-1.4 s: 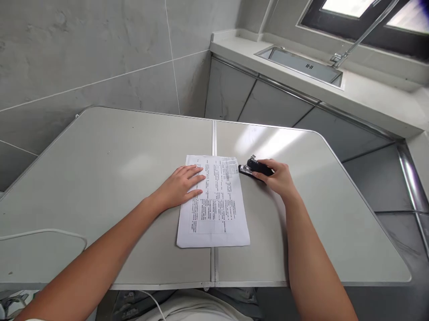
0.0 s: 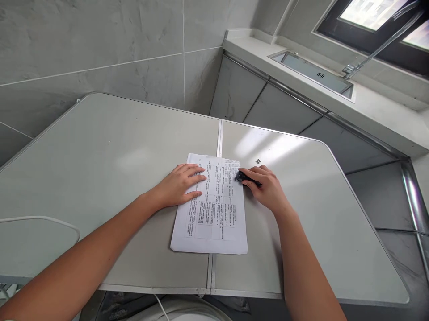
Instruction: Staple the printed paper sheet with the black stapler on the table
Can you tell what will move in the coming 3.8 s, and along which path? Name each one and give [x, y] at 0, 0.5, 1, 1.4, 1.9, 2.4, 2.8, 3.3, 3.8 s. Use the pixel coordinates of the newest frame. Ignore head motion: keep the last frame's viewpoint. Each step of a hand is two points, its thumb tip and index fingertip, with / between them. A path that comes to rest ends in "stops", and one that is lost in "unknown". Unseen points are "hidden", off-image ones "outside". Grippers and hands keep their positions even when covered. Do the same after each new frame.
black stapler with orange button: [247, 177] [242, 177] [255, 174] [239, 166] [216, 195] [255, 205] stops
printed white paper sheets: [211, 203] [211, 203] [211, 203] [211, 203] [230, 210] [263, 215] stops
left hand: [200, 192]/[207, 181] [200, 192]/[206, 181] [199, 192]/[205, 180] [183, 159]/[174, 171] [172, 153]/[155, 166] [180, 167]/[160, 174] [172, 156]/[155, 168] [164, 151]/[149, 166] [180, 158]/[159, 171]
right hand: [246, 179]/[237, 172] [244, 179]/[235, 177] [262, 180]/[258, 177] [241, 174]/[242, 171] [223, 202]/[221, 199] [288, 190]/[279, 188] [288, 175]/[289, 184] stops

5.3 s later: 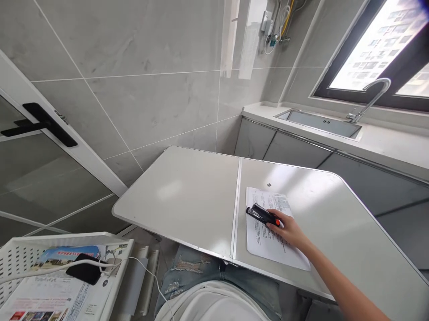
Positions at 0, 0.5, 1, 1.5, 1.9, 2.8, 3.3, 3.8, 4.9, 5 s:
black stapler with orange button: [263, 216] [241, 223] [210, 209] [198, 203] stops
printed white paper sheets: [273, 226] [249, 229] [220, 217] [207, 212] stops
small strip of staples: [269, 185] [269, 185] [269, 185] [269, 185] hidden hidden hidden [219, 171] stops
right hand: [268, 223]/[264, 211] [246, 228]/[241, 217] [212, 214]/[209, 207] [196, 211]/[196, 201] [256, 181]/[258, 186] [237, 165]/[238, 163] [218, 169]/[219, 167] [221, 168]/[221, 167] [238, 189]/[236, 197] [237, 189]/[236, 196]

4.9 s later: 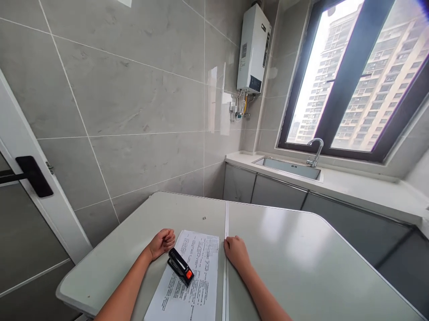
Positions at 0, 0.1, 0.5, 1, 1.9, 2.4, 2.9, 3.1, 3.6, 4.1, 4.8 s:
black stapler with orange button: [180, 267] [180, 267] [180, 267] [183, 267] [211, 261] [223, 258] [221, 254] [222, 253] [225, 255] [225, 255] [220, 253]
printed white paper sheets: [190, 276] [190, 276] [190, 276] [191, 279] [222, 272] [233, 274] stops
left hand: [174, 234]/[166, 239] [175, 232]/[172, 237] [193, 236]/[197, 231] [192, 230]/[192, 234] [195, 240]/[201, 240] [216, 263]/[216, 249] [214, 261]/[216, 251] [214, 263]/[218, 252] [213, 262]/[209, 256] [213, 263]/[209, 257] [214, 263]/[212, 254]
right hand: [228, 238]/[227, 249] [227, 238]/[226, 248] [220, 241]/[219, 236] [214, 259]/[210, 254] [240, 255]/[237, 257] [249, 252]/[247, 254] [227, 262]/[225, 258] [229, 258]/[225, 253] [232, 250]/[230, 248] [243, 254]/[254, 257] [223, 257]/[221, 249]

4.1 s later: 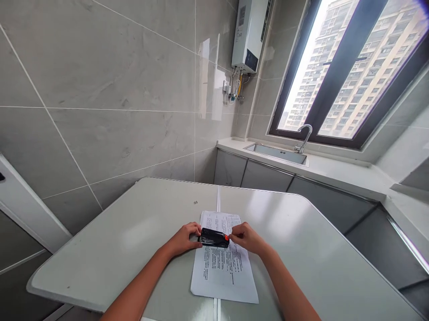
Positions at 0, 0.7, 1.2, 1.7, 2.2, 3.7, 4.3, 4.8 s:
black stapler with orange button: [214, 238] [209, 237] [210, 225] [210, 224] [217, 240] [221, 243] stops
small strip of staples: [195, 202] [195, 202] [195, 202] [195, 202] [195, 202] [195, 202] [250, 214] [250, 212]
left hand: [202, 247]/[198, 241] [203, 247]/[201, 239] [195, 227]/[199, 217] [194, 222]/[200, 219] [189, 215]/[192, 217] [194, 214]/[193, 218] [190, 213]/[195, 215] [193, 220]/[195, 222]
right hand: [232, 237]/[243, 239] [212, 240]/[210, 233] [217, 235]/[205, 232] [215, 236]/[203, 232] [224, 244]/[220, 238] [256, 216]/[255, 219] [252, 217]/[247, 214] [247, 215]/[244, 213]

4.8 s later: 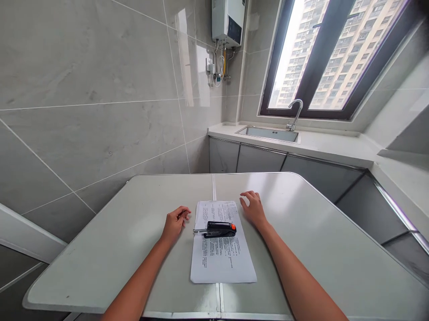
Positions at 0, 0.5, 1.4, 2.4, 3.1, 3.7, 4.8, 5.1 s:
black stapler with orange button: [219, 230] [216, 229] [215, 227] [213, 232] [248, 201] [240, 207] [235, 208] [232, 208]
left hand: [189, 212]/[192, 214] [195, 222]/[199, 218] [199, 231]/[202, 228] [200, 230]/[199, 234] [207, 240]/[211, 223] stops
right hand: [242, 199]/[239, 198] [215, 239]/[210, 224] [214, 231]/[213, 224] [210, 237]/[209, 228] [244, 201]/[244, 197] [235, 210]/[231, 199] [235, 209]/[228, 206] [234, 210]/[227, 207]

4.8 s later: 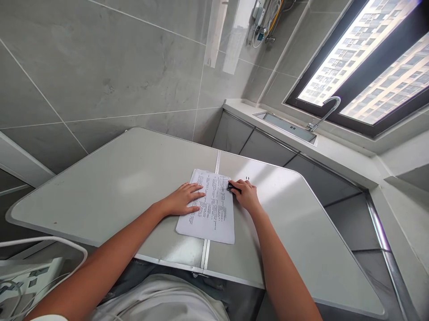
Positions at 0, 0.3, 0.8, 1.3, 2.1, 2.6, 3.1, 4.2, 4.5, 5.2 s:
black stapler with orange button: [233, 187] [230, 186] [249, 183] [206, 203] [239, 216] [239, 216] [239, 216] [239, 216] [232, 226] [182, 217]
printed white paper sheets: [208, 206] [208, 206] [208, 206] [208, 206] [239, 217] [238, 217] [238, 217] [236, 219] [228, 227] [181, 220]
left hand: [200, 209]/[207, 196] [199, 208]/[206, 195] [200, 202]/[205, 184] [192, 185]/[194, 181] [194, 186]/[196, 186] [191, 181]/[188, 188] [192, 182]/[189, 189] [187, 177]/[185, 184] [187, 177]/[186, 184] [172, 167]/[171, 173]
right hand: [234, 188]/[228, 183] [234, 189]/[226, 184] [253, 189]/[250, 182] [209, 211]/[211, 207] [251, 202]/[256, 203] [266, 189]/[267, 194] [265, 190]/[265, 194] [230, 194]/[224, 185] [219, 199]/[211, 189] [177, 191]/[176, 180]

